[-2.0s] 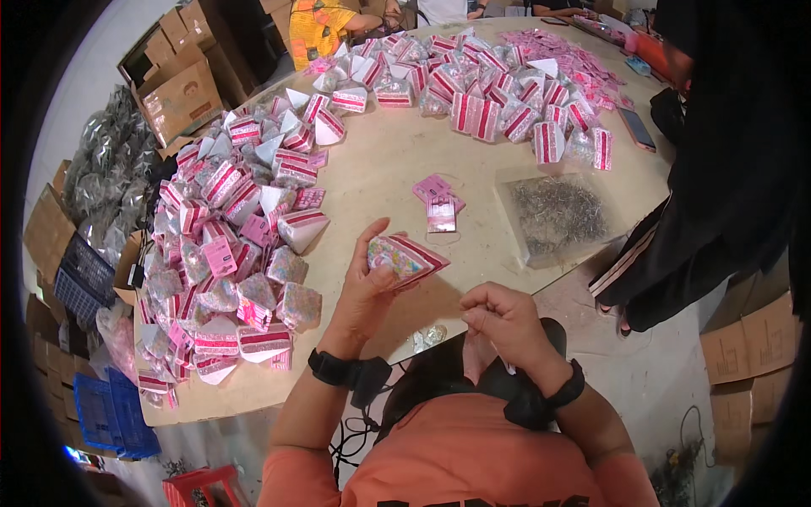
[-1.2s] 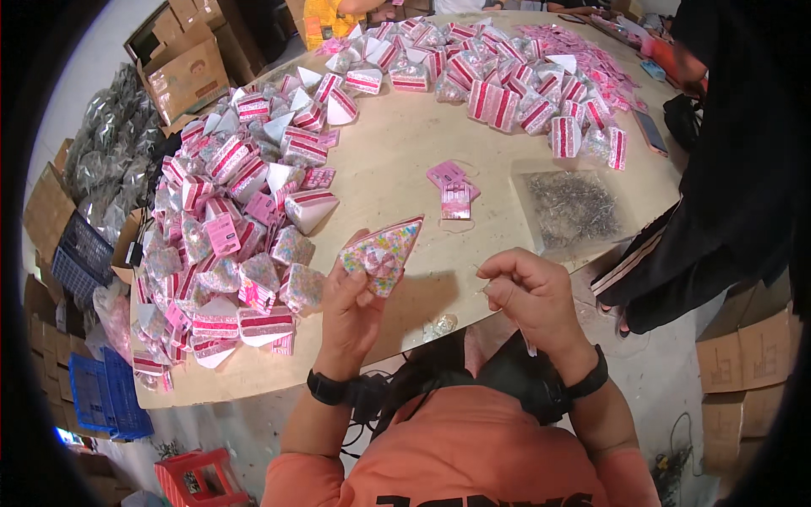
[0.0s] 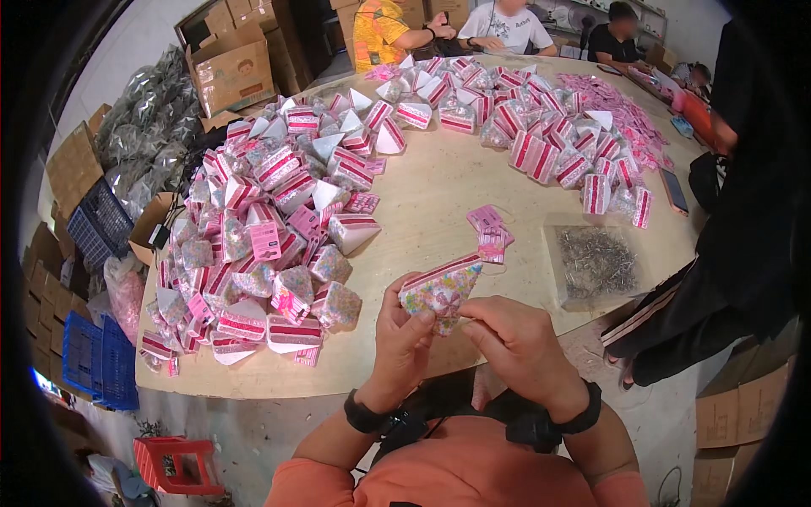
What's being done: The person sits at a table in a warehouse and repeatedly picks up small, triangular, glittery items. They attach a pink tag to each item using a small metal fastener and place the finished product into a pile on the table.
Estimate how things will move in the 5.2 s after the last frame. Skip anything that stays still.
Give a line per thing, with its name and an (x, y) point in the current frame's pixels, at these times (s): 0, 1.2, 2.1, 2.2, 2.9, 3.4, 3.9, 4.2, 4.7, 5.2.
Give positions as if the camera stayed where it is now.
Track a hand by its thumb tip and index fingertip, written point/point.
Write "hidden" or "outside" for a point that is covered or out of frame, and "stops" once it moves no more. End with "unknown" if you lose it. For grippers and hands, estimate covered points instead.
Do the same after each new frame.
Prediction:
glittery cake slice ornament: (440, 289) (444, 286) (457, 287) (457, 287) (213, 175) (207, 215) stops
pink tag with string: hidden hidden (497, 376) (496, 376) (235, 160) (231, 174) (227, 190) stops
left hand: (431, 311)/(419, 274) (453, 321)/(412, 269) (458, 323)/(413, 271) (457, 322)/(414, 271) (228, 178)/(218, 168) (376, 332)/(373, 307) (384, 333)/(389, 312) (408, 349)/(417, 326) (417, 354)/(426, 331) (493, 261)/(483, 239)
right hand: (470, 330)/(464, 307) (479, 315)/(472, 313) (470, 309)/(482, 308) (469, 308)/(481, 306) (526, 295)/(522, 294) (589, 281)/(590, 275) (596, 267)/(594, 267) (600, 262)/(596, 262) (604, 256)/(601, 253) (603, 256)/(600, 253)

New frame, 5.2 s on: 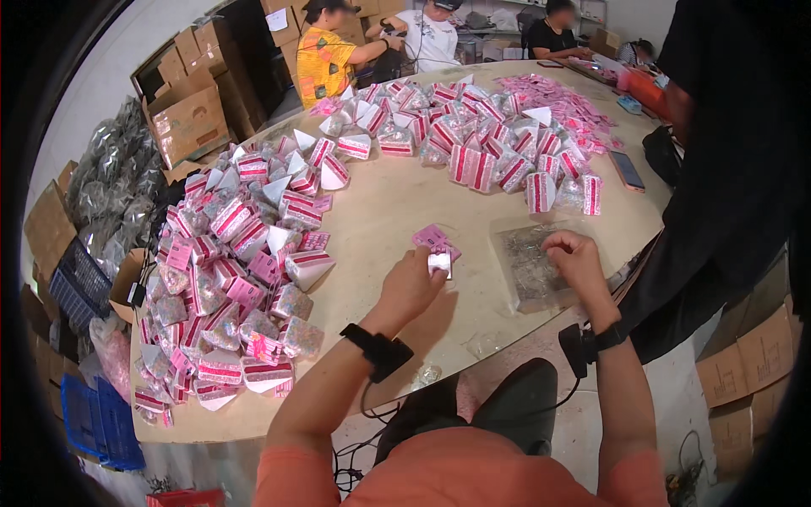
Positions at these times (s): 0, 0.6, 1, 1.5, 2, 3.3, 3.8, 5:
pink tag with string: (440, 265) (451, 259) (448, 283) (459, 307) (474, 348) (497, 395) (481, 387) hidden
small metal pin: (545, 251) (537, 279) (516, 304) hidden hidden hidden (446, 356) (459, 343)
left hand: (440, 278)/(427, 259) (454, 262)/(441, 249) (437, 272)/(434, 273) (446, 310)/(441, 307) (465, 332)/(463, 327) (459, 360)/(469, 334) (437, 356)/(434, 353) (454, 339)/(449, 348)
right hand: (550, 253)/(547, 250) (540, 283)/(538, 279) (516, 305)/(519, 302) (488, 318)/(492, 314) (479, 326)/(478, 324) (461, 344)/(457, 353) (452, 356)/(448, 351) (465, 351)/(469, 347)

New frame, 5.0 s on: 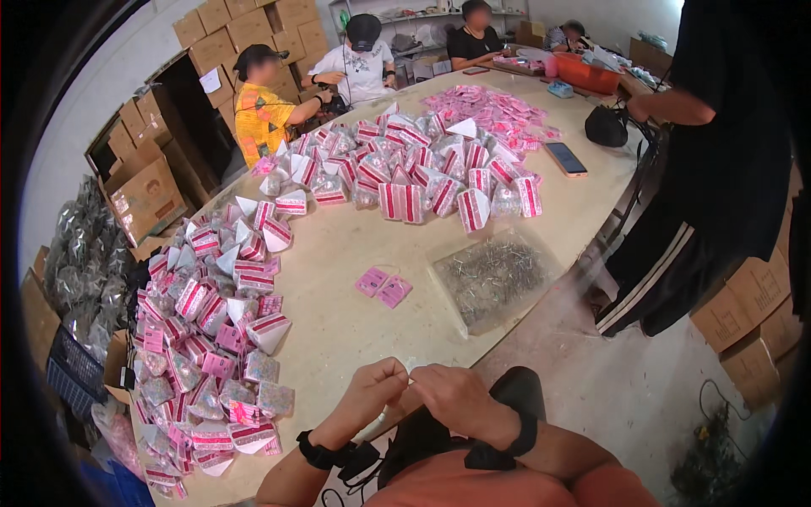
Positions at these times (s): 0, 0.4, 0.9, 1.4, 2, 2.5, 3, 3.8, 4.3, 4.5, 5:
glittery cake slice ornament: (412, 204) (412, 204) (412, 206) (411, 198) (351, 301) (353, 341) (325, 337) (325, 340) (331, 340) (331, 342) (324, 346)
small metal pin: (411, 379) (422, 376) (422, 375) (422, 373) hidden hidden (339, 361) (341, 358) hidden hidden hidden
left hand: (405, 377)/(402, 386) (380, 240)/(378, 241) (425, 199)/(400, 184) (397, 190)/(395, 188) (324, 317)/(354, 307) (354, 376)/(368, 344) (349, 372)/(320, 341) (355, 374)/(315, 344) (365, 370)/(319, 347) (365, 368)/(321, 349) (361, 377)/(314, 349)
right hand: (417, 386)/(421, 381) (426, 365)/(423, 368) (425, 372)/(422, 372) (426, 371)/(425, 374) (424, 366)/(421, 368) (372, 364)/(365, 354) (351, 366)/(345, 355) (355, 361)/(347, 354) (365, 358)/(358, 353) (365, 356)/(359, 350) (351, 357)/(352, 340)

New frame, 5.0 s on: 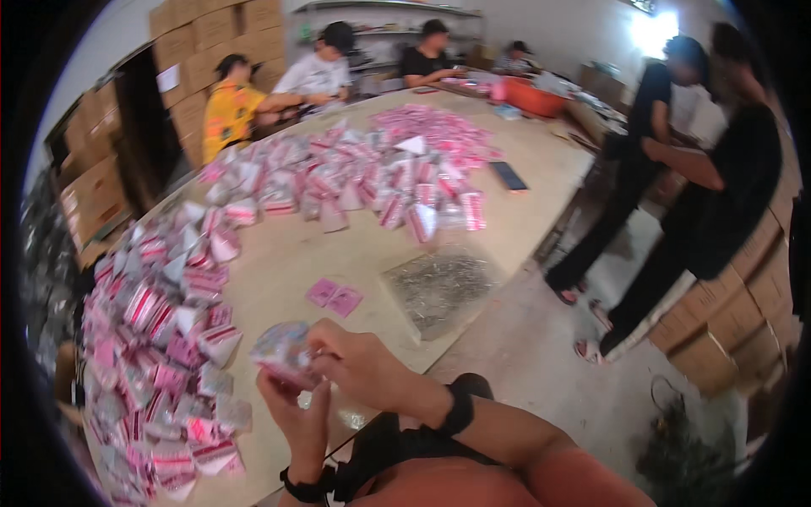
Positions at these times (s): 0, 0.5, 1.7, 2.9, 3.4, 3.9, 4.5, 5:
glittery cake slice ornament: (286, 354) (206, 342) (178, 368) hidden hidden hidden hidden hidden
pink tag with string: (289, 399) (279, 369) (202, 396) hidden hidden hidden hidden hidden
left hand: (324, 384)/(275, 357) (219, 376)/(190, 349) (177, 383)/(162, 362) (197, 389)/(183, 365) (201, 392)/(187, 367) (208, 397)/(195, 370) (222, 401)/(211, 373) (239, 402)/(227, 373)
right hand: (318, 362)/(319, 344) (366, 326)/(372, 325) (435, 300)/(432, 294) (439, 279)/(433, 278) (438, 275)/(434, 275) (430, 274)/(431, 270) (432, 280)/(432, 277) (426, 279)/(427, 276)

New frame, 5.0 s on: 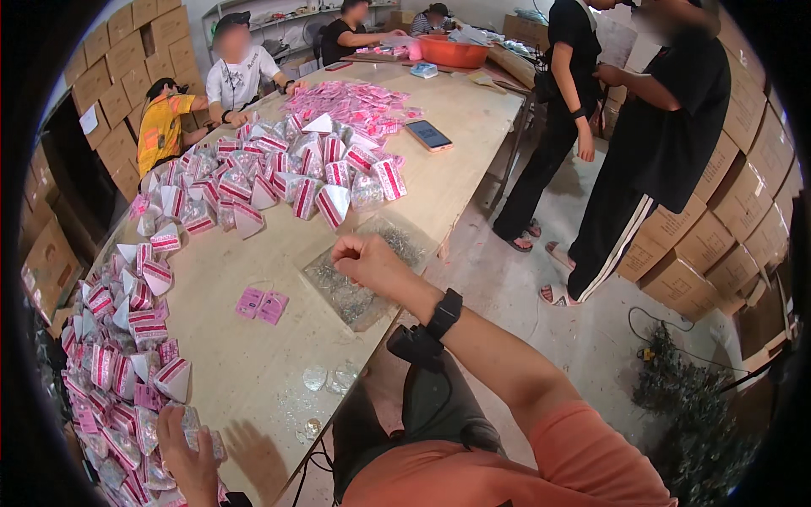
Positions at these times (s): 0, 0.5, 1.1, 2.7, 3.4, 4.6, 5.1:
pink tag with string: (251, 302) (251, 302) (251, 302) (309, 389) (316, 405) hidden hidden
small metal pin: (335, 264) (330, 272) hidden hidden hidden (286, 398) (293, 382)
left hand: (199, 438)/(179, 412) (216, 436)/(195, 410) (249, 358)/(238, 343) (297, 389)/(298, 388) (273, 378)/(266, 383) (281, 392)/(279, 399) (283, 376)/(289, 391)
right hand: (339, 268)/(340, 264) (333, 277)/(332, 274) (322, 345)/(323, 342) (295, 346)/(295, 346) (282, 367)/(281, 370) (288, 401)/(290, 395) (309, 391)/(303, 384)

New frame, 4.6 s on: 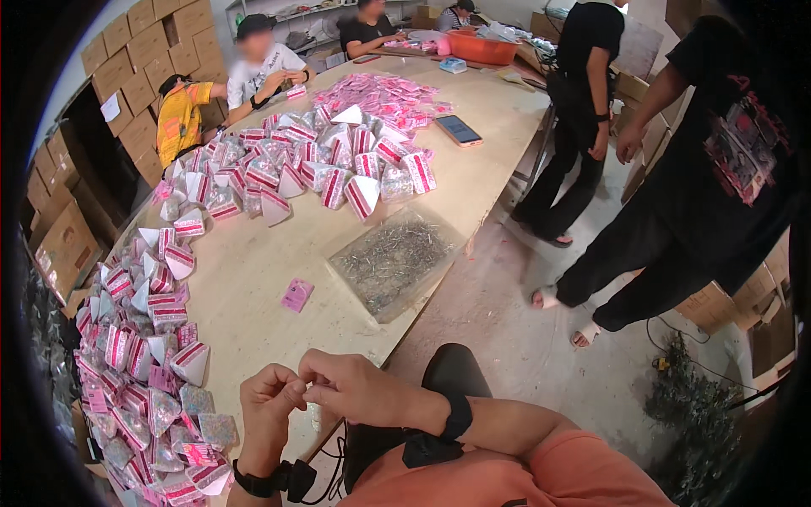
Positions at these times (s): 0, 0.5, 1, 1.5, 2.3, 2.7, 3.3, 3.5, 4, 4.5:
glittery cake slice ornament: (362, 196) (362, 196) (362, 196) (367, 197) (231, 290) (221, 351) (262, 361) (271, 359) (298, 371) (282, 386)
pink tag with string: hidden hidden (375, 380) (377, 379) (377, 391) (374, 391) (373, 384) (368, 396) (351, 397) (337, 419)
small metal pin: (307, 387) (314, 371) hidden hidden hidden hidden hidden (340, 358) (324, 369) (303, 384)
left hand: (302, 381)/(299, 387) (305, 365)/(309, 380) (275, 198)/(270, 200) (377, 192)/(349, 190) (194, 289)/(225, 269) (190, 356)/(211, 331) (220, 368)/(242, 341) (227, 367)/(252, 340) (265, 380)/(285, 349) (280, 407)/(272, 363)
right hand: (309, 390)/(311, 384) (330, 380)/(325, 374) (342, 345)/(337, 345) (350, 361)/(347, 362) (338, 361)/(336, 358) (340, 360)/(339, 356) (353, 354)/(349, 350) (344, 354)/(340, 352) (330, 342)/(323, 345) (311, 386)/(301, 381)

